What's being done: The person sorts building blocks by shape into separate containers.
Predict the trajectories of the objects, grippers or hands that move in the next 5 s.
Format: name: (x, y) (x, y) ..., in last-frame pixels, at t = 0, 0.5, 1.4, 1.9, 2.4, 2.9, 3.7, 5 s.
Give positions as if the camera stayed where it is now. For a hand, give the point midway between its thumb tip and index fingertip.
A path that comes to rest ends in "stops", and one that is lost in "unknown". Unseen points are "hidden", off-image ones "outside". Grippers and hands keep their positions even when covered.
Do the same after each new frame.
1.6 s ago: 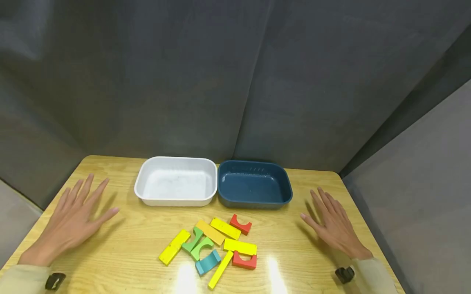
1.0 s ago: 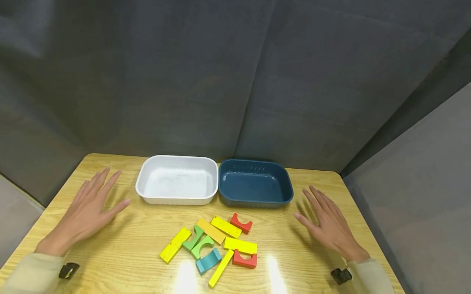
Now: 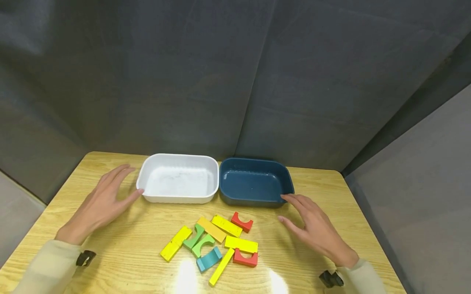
left hand: (149, 178) (153, 175) (158, 172) (160, 171) (161, 171) (162, 173) stops
right hand: (285, 206) (269, 216) (240, 246) (230, 261) (226, 271) (223, 274) (224, 271) (225, 268)

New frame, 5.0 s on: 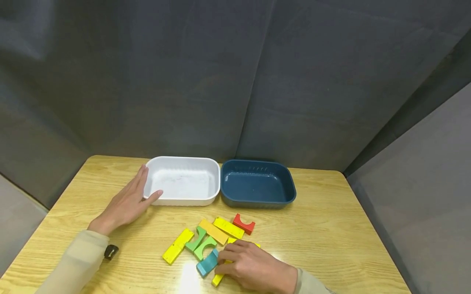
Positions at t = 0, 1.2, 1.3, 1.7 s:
yellow rectangular block: (222, 270) (226, 239) (225, 235) (222, 217)
right hand: (227, 270) (233, 238) (232, 234) (229, 217)

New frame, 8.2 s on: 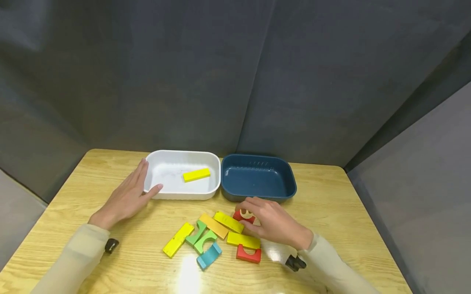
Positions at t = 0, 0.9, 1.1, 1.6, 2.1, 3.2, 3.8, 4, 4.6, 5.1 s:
yellow rectangular block: (244, 240) (244, 240) (244, 240) (243, 241) (243, 241) (244, 240) (245, 236) (245, 233) (242, 225) (235, 216)
right hand: (245, 218) (249, 239) (248, 239) (246, 239) (245, 239) (247, 237) (248, 233) (249, 231) (244, 222) (239, 213)

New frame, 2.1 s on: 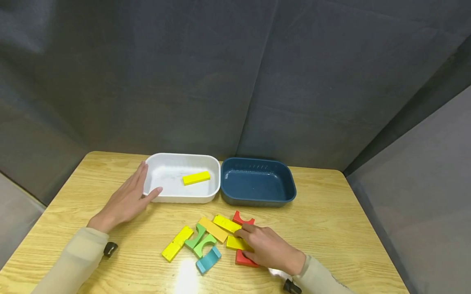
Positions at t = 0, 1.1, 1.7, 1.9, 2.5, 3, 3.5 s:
yellow rectangular block: (243, 244) (244, 243) (245, 239) (245, 237) (242, 228) (235, 220) (228, 200)
right hand: (244, 242) (246, 241) (248, 236) (248, 234) (244, 226) (239, 216) (232, 199)

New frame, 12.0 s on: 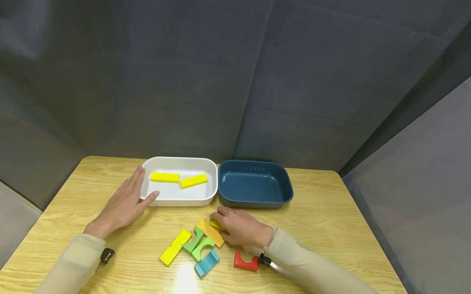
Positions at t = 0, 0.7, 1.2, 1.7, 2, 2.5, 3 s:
yellow rectangular block: (222, 226) (222, 226) (221, 225) (220, 221) (219, 220) (215, 215) (205, 207)
right hand: (223, 224) (223, 223) (222, 221) (220, 219) (219, 218) (215, 212) (207, 205)

